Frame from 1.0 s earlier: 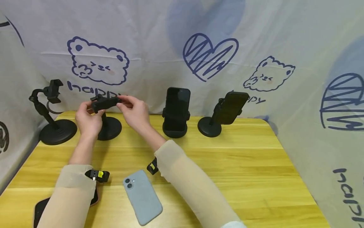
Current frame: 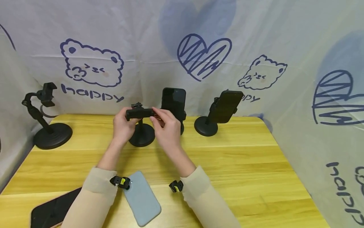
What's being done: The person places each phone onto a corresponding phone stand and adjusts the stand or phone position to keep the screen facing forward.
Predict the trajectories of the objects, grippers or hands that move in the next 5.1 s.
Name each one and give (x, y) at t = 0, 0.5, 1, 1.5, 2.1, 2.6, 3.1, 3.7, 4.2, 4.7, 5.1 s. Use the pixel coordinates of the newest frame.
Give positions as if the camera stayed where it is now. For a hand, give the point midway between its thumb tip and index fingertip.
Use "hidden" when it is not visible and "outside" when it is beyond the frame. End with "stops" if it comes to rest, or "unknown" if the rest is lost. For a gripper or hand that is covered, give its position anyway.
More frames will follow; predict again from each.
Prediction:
left hand: (139, 115) (140, 114) (124, 107) (136, 115) stops
right hand: (152, 112) (156, 113) (155, 114) (155, 115) (154, 115) (155, 117) (155, 126) (148, 149) (139, 179) (133, 196) (131, 200)

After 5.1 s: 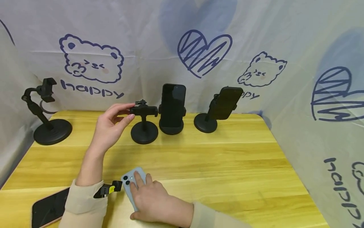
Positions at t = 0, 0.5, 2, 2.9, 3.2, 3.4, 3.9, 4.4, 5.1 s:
black clamp phone stand with round base: (144, 122) (144, 123) (145, 122) (145, 113) stops
phone in light blue case: (139, 194) (142, 188) (153, 150) (162, 135) (158, 140) (158, 141) (159, 130) (165, 130) (176, 122)
left hand: (135, 111) (135, 111) (135, 109) (155, 124) (157, 128) (156, 130) (158, 120) (165, 120) (163, 117)
right hand: (131, 195) (143, 186) (161, 154) (165, 141) (161, 145) (159, 146) (161, 139) (166, 137) (174, 132)

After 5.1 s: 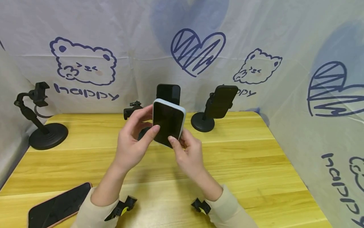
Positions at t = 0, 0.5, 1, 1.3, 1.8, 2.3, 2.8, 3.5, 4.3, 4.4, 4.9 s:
black clamp phone stand with round base: (137, 115) (137, 115) (137, 115) (137, 115) (137, 115) (137, 115) (139, 124) stops
phone in light blue case: (168, 123) (169, 123) (170, 125) (172, 127) (171, 119) (163, 99) (149, 84) (147, 87) (148, 92) stops
left hand: (156, 117) (157, 121) (159, 121) (161, 122) (149, 115) (122, 105) (129, 111) (129, 113) stops
right hand: (169, 133) (170, 130) (176, 127) (174, 130) (175, 125) (169, 106) (156, 91) (154, 92) (151, 97) stops

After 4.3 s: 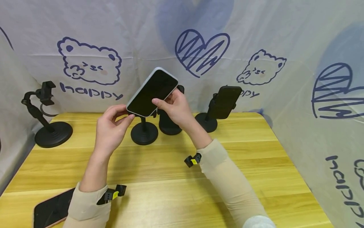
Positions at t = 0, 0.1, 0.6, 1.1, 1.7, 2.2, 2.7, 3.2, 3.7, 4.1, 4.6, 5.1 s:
phone in light blue case: (152, 92) (152, 93) (152, 93) (152, 93) (150, 92) (150, 93) (149, 93) (147, 93) (144, 94) (141, 94) stops
right hand: (155, 97) (155, 97) (155, 98) (155, 98) (154, 98) (154, 99) (154, 100) (156, 103) (148, 98) (146, 97) (150, 77) (148, 79)

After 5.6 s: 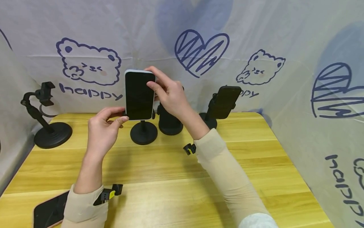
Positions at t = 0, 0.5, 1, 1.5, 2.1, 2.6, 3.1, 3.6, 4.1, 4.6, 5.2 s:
phone in light blue case: (140, 95) (139, 97) (142, 98) (139, 99) (139, 99) (140, 98) (140, 100) (140, 101) (139, 103) stops
right hand: (147, 80) (146, 81) (149, 83) (146, 84) (146, 84) (147, 84) (147, 85) (147, 87) (147, 88) stops

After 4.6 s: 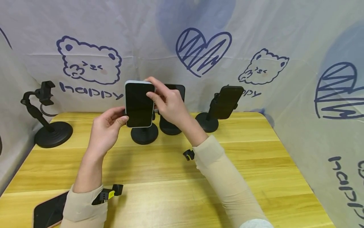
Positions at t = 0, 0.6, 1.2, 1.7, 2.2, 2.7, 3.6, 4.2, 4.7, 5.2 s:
black phone stand with curved arm: (39, 115) (39, 115) (39, 115) (39, 115) (39, 115) (39, 115) (39, 115) (39, 115) (41, 118) (48, 120)
left hand: (130, 112) (130, 112) (130, 113) (130, 113) (130, 112) (129, 111) (77, 104) (22, 108) (36, 107) (44, 109)
right hand: (146, 90) (146, 90) (145, 93) (145, 95) (145, 93) (144, 91) (147, 91) (152, 102) (152, 106) (153, 106)

